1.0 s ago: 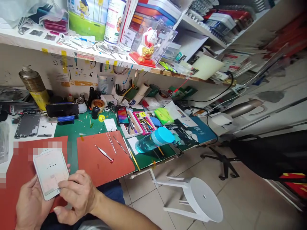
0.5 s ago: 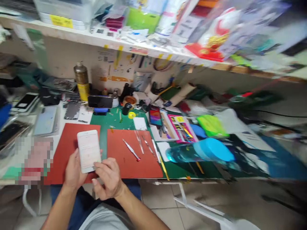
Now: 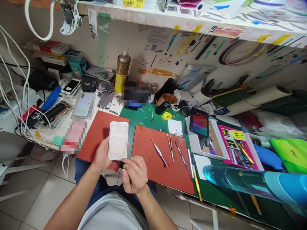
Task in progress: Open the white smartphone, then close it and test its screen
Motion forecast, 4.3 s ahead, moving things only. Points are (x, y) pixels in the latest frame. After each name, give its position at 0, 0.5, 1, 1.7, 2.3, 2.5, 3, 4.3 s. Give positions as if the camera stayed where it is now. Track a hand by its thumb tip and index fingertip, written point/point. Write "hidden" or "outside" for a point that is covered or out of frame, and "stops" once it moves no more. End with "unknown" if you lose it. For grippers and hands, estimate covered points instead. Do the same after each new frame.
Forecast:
left hand: (111, 136)/(122, 134) (116, 141)/(119, 133) (113, 139)/(120, 134) (110, 137)/(120, 135) stops
right hand: (125, 171)/(121, 169) (126, 171)/(122, 169) (124, 170)/(120, 166) (116, 159)/(115, 149) (126, 172)/(121, 167) (124, 171)/(120, 167) (124, 166)/(119, 158) (138, 158)/(135, 157)

